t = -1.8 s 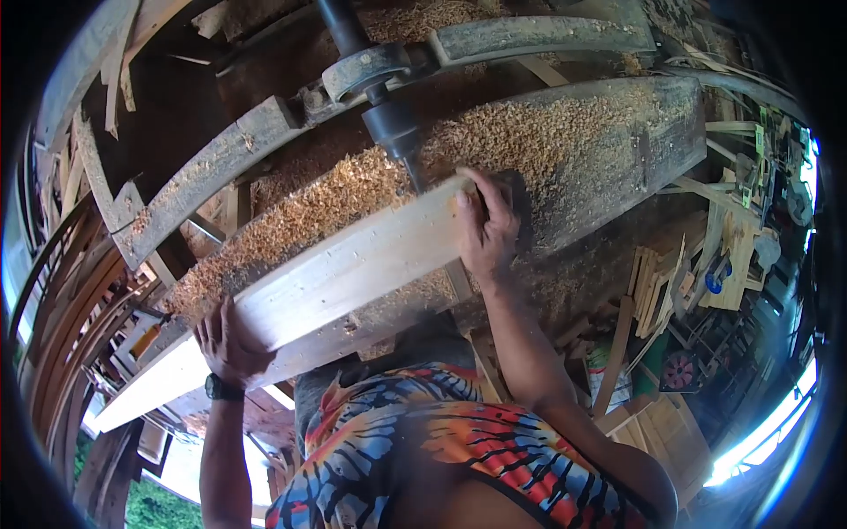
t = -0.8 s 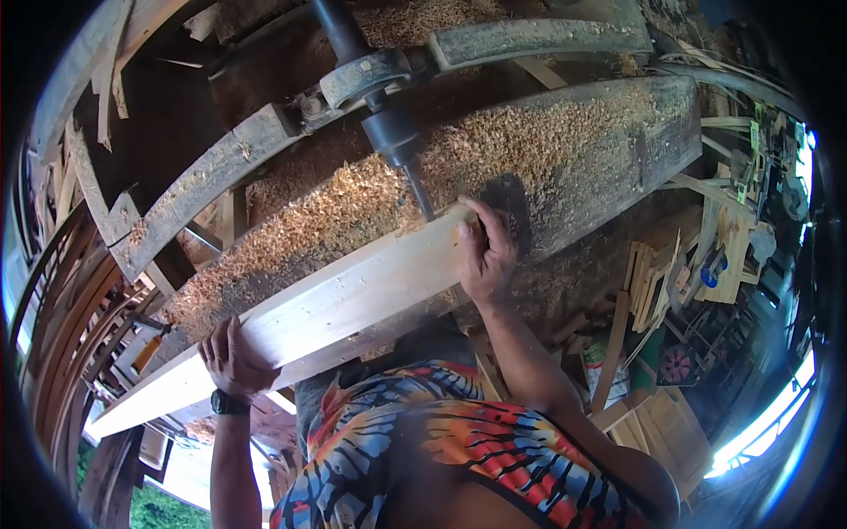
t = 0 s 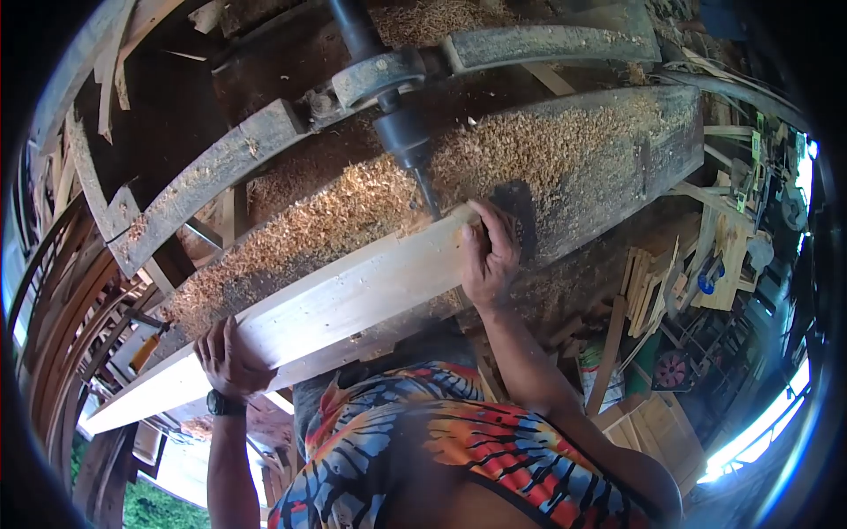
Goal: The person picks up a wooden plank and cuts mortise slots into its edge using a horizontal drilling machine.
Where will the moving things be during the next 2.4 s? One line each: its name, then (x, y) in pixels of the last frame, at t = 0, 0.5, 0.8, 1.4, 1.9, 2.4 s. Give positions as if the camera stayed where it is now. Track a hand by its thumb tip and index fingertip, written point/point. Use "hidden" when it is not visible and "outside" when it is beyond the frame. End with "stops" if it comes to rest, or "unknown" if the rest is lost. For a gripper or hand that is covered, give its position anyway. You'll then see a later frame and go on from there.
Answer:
long pale wooden plank: (304, 313) (305, 299) (297, 317) (290, 310) (275, 312) (224, 343)
left hand: (264, 357)/(230, 317) (257, 351)/(223, 310) (260, 359)/(229, 318) (255, 354)/(221, 313) (257, 352)/(217, 307) (143, 408)/(138, 413)
right hand: (469, 225)/(473, 201) (460, 212)/(466, 186) (461, 226)/(467, 202) (453, 217)/(459, 191) (458, 197)/(459, 179) (476, 175)/(474, 188)

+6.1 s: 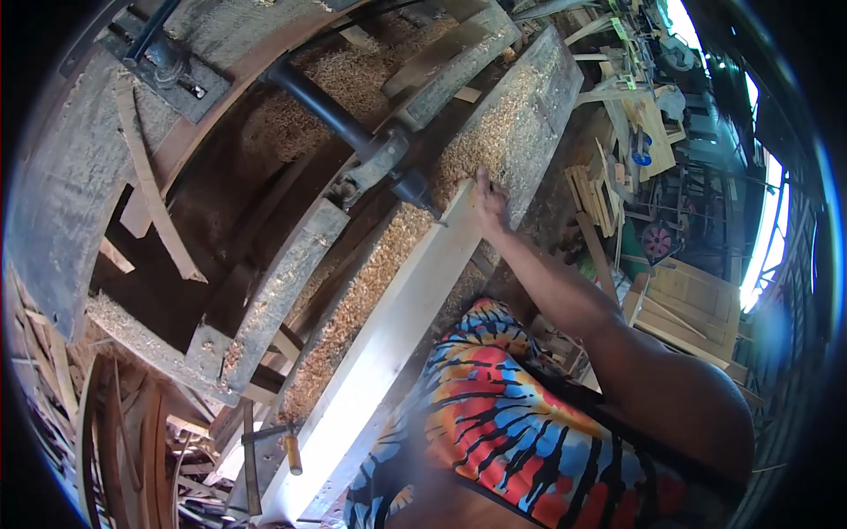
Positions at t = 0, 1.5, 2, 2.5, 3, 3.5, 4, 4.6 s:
long pale wooden plank: (371, 360) (364, 368) (359, 372) (353, 377) (359, 397) (416, 354) (466, 287) (442, 335)
right hand: (479, 167)/(475, 188) (465, 186)/(467, 207) (475, 164)/(475, 188) (476, 162)/(473, 183) (495, 204)/(495, 199) (542, 184)/(535, 197) (562, 152)/(571, 149) (525, 240)/(541, 202)

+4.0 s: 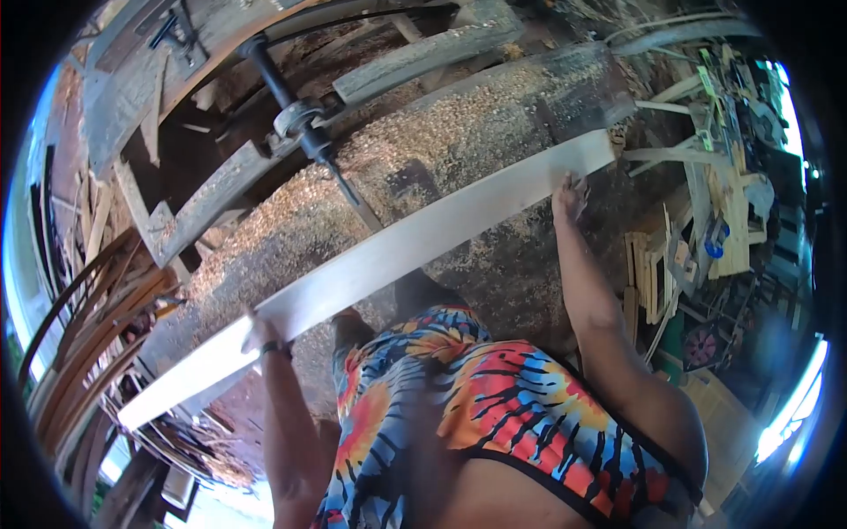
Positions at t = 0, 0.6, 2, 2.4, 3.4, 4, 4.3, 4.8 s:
long pale wooden plank: (368, 266) (315, 294) (378, 263) (377, 286) (357, 285) (353, 251) stops
left hand: (240, 304)/(247, 341) (231, 374)/(186, 356) (314, 313)/(298, 272) (285, 346)/(270, 310) (238, 361)/(213, 320) (281, 318)/(258, 277) stops
right hand: (565, 169)/(585, 173) (462, 245)/(490, 205) (564, 168)/(551, 168) (538, 213)/(526, 211) (559, 179)/(564, 193) (562, 125)/(559, 131) (555, 120)/(553, 127) (556, 116)/(554, 124)

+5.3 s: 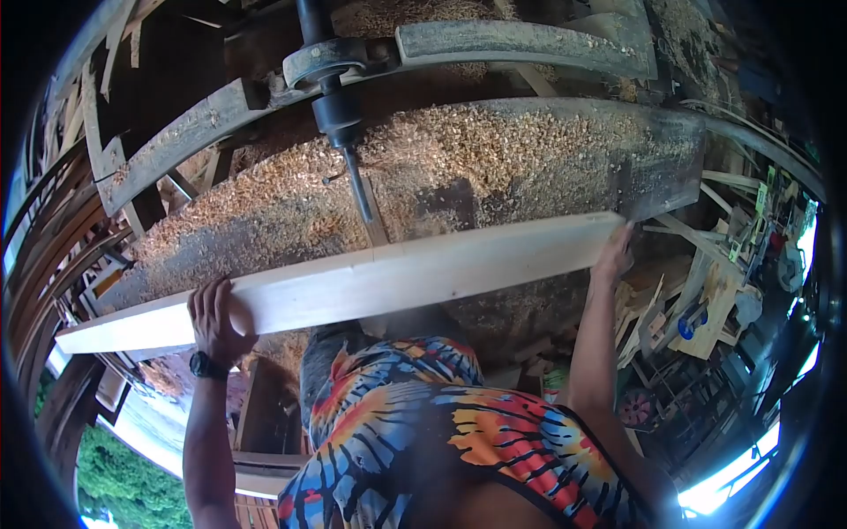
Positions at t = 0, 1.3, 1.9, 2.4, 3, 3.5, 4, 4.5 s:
long pale wooden plank: (363, 282) (349, 261) (346, 262) (343, 259) (346, 251) (345, 235) (341, 227) (334, 219)
left hand: (242, 319)/(228, 280) (244, 303)/(215, 258) (243, 303)/(215, 258) (236, 302)/(212, 255) (241, 301)/(210, 249) (241, 299)/(210, 246) (238, 290)/(206, 240) (232, 280)/(199, 231)
right hand: (628, 219)/(616, 223) (637, 182)/(624, 187) (636, 181)/(624, 185) (638, 178)/(623, 180) (636, 168)/(626, 170) (632, 152)/(628, 159) (634, 140)/(627, 147) (633, 132)/(625, 144)

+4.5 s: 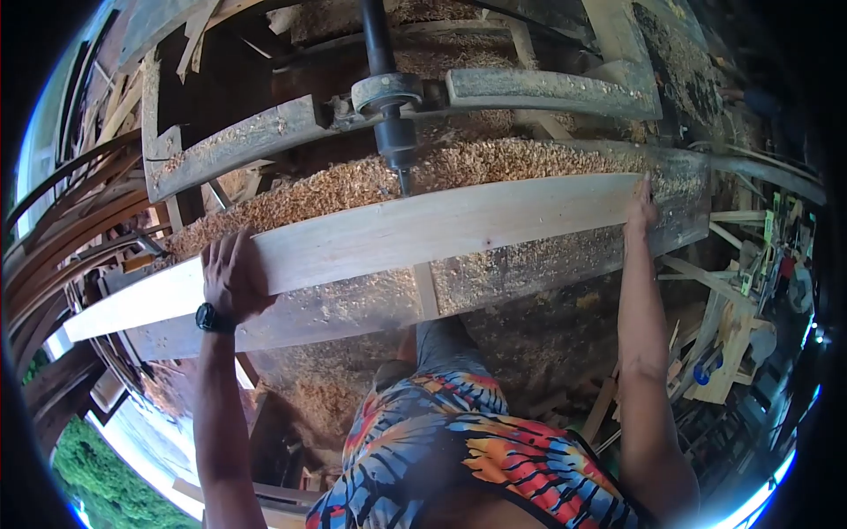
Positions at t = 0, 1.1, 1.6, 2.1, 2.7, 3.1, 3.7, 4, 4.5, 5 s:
long pale wooden plank: (379, 238) (372, 283) (377, 281) (378, 277) (383, 276) (379, 276) (380, 276) (375, 278) (368, 272) (375, 261)
left hand: (268, 284)/(249, 225) (281, 320)/(258, 261) (263, 314)/(247, 258) (256, 310)/(242, 256) (257, 308)/(242, 255) (255, 308)/(242, 254) (250, 299)/(241, 252) (243, 292)/(241, 250) (244, 294)/(238, 247) (249, 295)/(236, 241)
right hand: (644, 169)/(638, 184) (644, 228)/(634, 235) (641, 232)/(634, 236) (639, 230)/(631, 234) (639, 225)/(631, 231) (640, 226)/(633, 230) (641, 227)/(632, 230) (641, 226)/(632, 230) (641, 219)/(634, 224) (641, 208)/(633, 213)

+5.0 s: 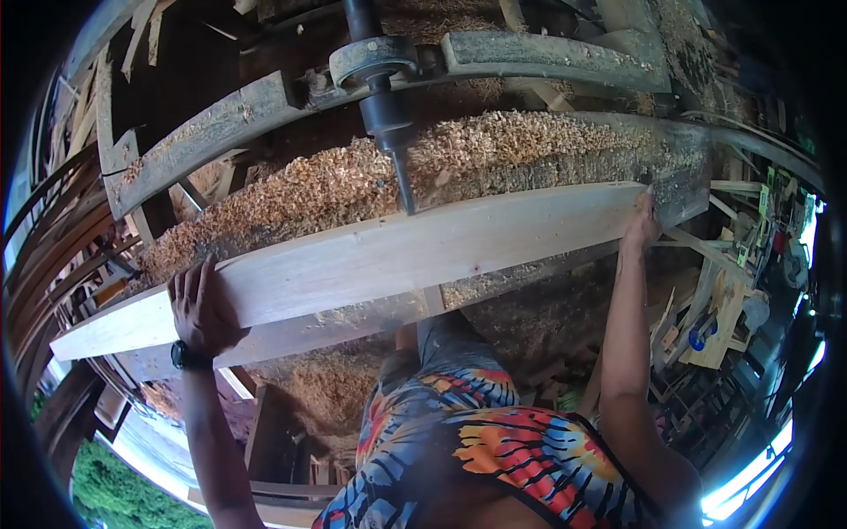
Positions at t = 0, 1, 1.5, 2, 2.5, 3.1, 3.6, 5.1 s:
long pale wooden plank: (371, 259) (359, 238) (355, 232) (369, 295) (377, 281) (379, 278) (383, 276) (376, 252)
left hand: (234, 309)/(210, 253) (224, 289)/(200, 232) (240, 293)/(201, 234) (259, 333)/(229, 273) (284, 318)/(256, 258) (284, 313)/(258, 255) (283, 311)/(258, 253) (279, 304)/(248, 238)
right hand: (650, 185)/(640, 189) (650, 161)/(638, 168) (647, 155)/(638, 157) (643, 233)/(633, 232) (646, 213)/(638, 214) (646, 209)/(641, 211) (650, 208)/(640, 209) (650, 180)/(642, 180)

